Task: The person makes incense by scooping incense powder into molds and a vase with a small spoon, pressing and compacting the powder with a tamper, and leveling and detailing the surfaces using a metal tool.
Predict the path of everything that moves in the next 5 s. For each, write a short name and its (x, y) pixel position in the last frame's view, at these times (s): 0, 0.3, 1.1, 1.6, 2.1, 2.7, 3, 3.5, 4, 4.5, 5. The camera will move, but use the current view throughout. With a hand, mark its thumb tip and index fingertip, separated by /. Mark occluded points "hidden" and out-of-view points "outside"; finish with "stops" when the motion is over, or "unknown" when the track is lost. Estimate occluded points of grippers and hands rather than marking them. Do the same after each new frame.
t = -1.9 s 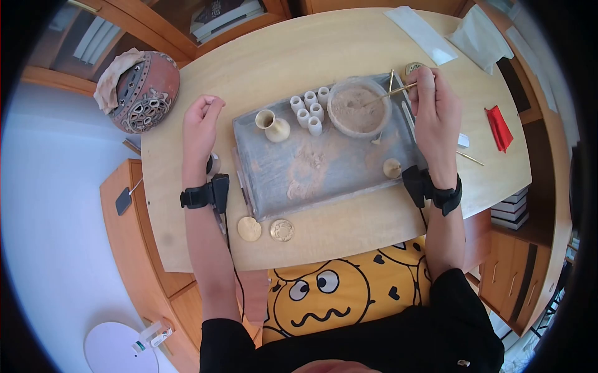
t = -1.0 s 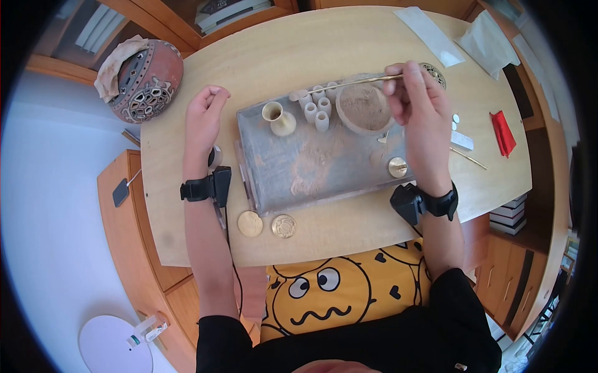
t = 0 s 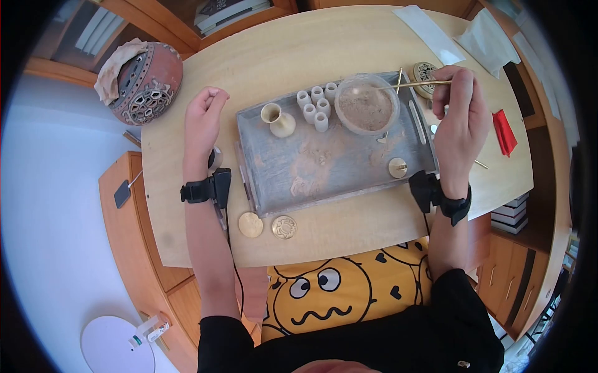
long brass spoon: (416, 84) (393, 93) (408, 83) (350, 90) (319, 103) (414, 86) (406, 89) (403, 88) (373, 87) (324, 97) (387, 83)
right hand: (454, 73)/(431, 73) (414, 75)/(406, 81) (438, 68)/(417, 74) (391, 76)/(366, 83) (338, 107)/(323, 103) (439, 70)/(429, 74) (426, 70)/(415, 80) (433, 68)/(418, 79) (416, 67)/(399, 78) (355, 81)/(343, 92) (419, 75)/(402, 80)

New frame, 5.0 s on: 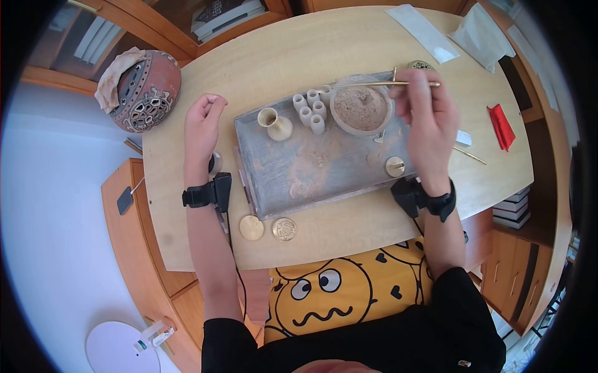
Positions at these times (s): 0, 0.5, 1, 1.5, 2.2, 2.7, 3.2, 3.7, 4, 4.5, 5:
long brass spoon: (378, 84) (404, 95) (399, 93) (400, 90) (330, 88) (301, 93) (254, 87) (407, 72) (412, 80) (390, 83) (404, 90)
right hand: (410, 74)/(394, 80) (415, 73)/(409, 88) (426, 69)/(411, 83) (434, 69)/(418, 80) (368, 49)/(354, 73) (313, 63)/(316, 81) (241, 93)/(265, 86) (445, 53)/(429, 61) (444, 60)/(432, 70) (402, 75)/(396, 78) (424, 65)/(415, 78)

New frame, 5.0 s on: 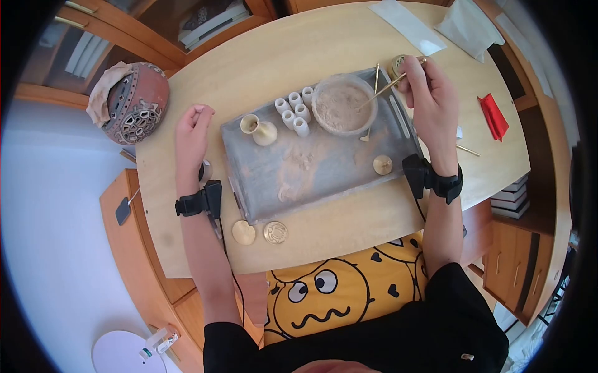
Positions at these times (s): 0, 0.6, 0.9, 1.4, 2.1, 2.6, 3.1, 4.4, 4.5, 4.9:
long brass spoon: (388, 87) (389, 86) (393, 91) (381, 92) (379, 79) (311, 86) (287, 102) (382, 83) (381, 83) (357, 76)
right hand: (407, 60)/(398, 74) (418, 57)/(406, 73) (416, 57)/(408, 74) (403, 62)/(395, 78) (409, 58)/(397, 71) (349, 54)/(337, 72) (304, 85)/(306, 93) (407, 55)/(399, 72) (409, 55)/(400, 71) (394, 51)/(381, 65)

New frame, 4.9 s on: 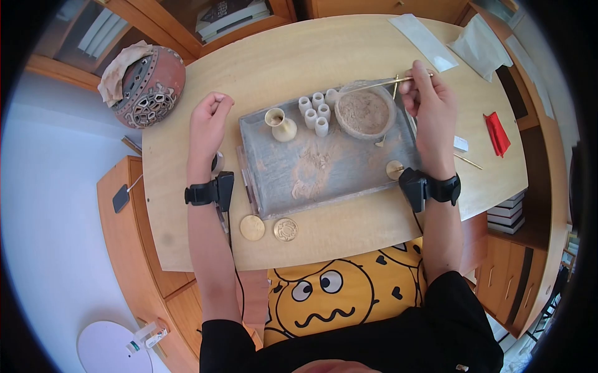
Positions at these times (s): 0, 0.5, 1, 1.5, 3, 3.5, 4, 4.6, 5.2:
long brass spoon: (381, 84) (328, 93) (316, 111) (302, 118) (402, 94) (397, 99) (402, 98) (364, 101) (325, 109)
right hand: (418, 65)/(404, 77) (359, 68)/(347, 84) (324, 111)/(332, 105) (306, 127)/(323, 123) (417, 79)/(409, 85) (411, 78)/(403, 92) (429, 75)/(417, 86) (401, 82)/(389, 96) (361, 99)/(350, 108)

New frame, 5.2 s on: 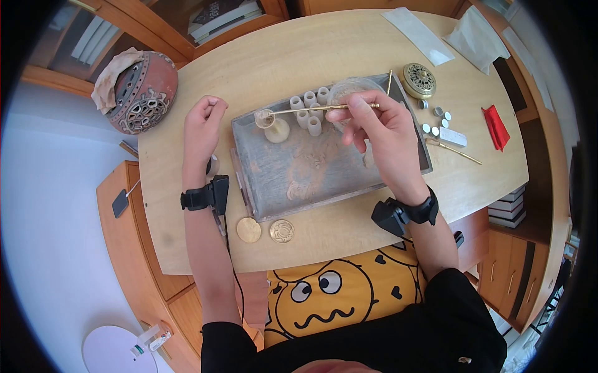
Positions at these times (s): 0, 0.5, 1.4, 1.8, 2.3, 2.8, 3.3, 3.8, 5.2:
long brass spoon: (316, 109) (310, 115) (304, 108) (291, 123) (287, 123) (297, 126) (306, 118) (288, 117) (252, 92)
right hand: (353, 98)/(342, 107) (341, 115)/(335, 112) (338, 119)/(340, 121) (323, 135)/(328, 135) (313, 145)/(325, 148) (317, 144)/(328, 146) (333, 132)/(338, 133) (300, 117)/(313, 112) (261, 99)/(270, 96)

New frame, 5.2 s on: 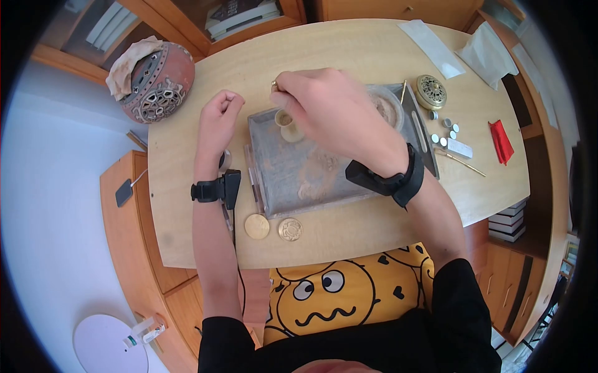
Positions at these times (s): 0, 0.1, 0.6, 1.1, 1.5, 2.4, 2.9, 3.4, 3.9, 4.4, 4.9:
long brass spoon: (276, 89) (275, 82) (270, 89) (276, 80) (289, 89) (328, 115) (330, 117) (383, 103) (429, 98) (420, 97) (420, 99)
right hand: (284, 96)/(292, 95) (282, 93)/(289, 93) (278, 99)/(284, 95) (282, 91)/(288, 91) (290, 75)/(297, 73) (343, 119)/(346, 110) (348, 123)/(349, 114) (392, 103)/(389, 99) (449, 81)/(441, 87) (448, 83)/(435, 88) (451, 86)/(436, 88)

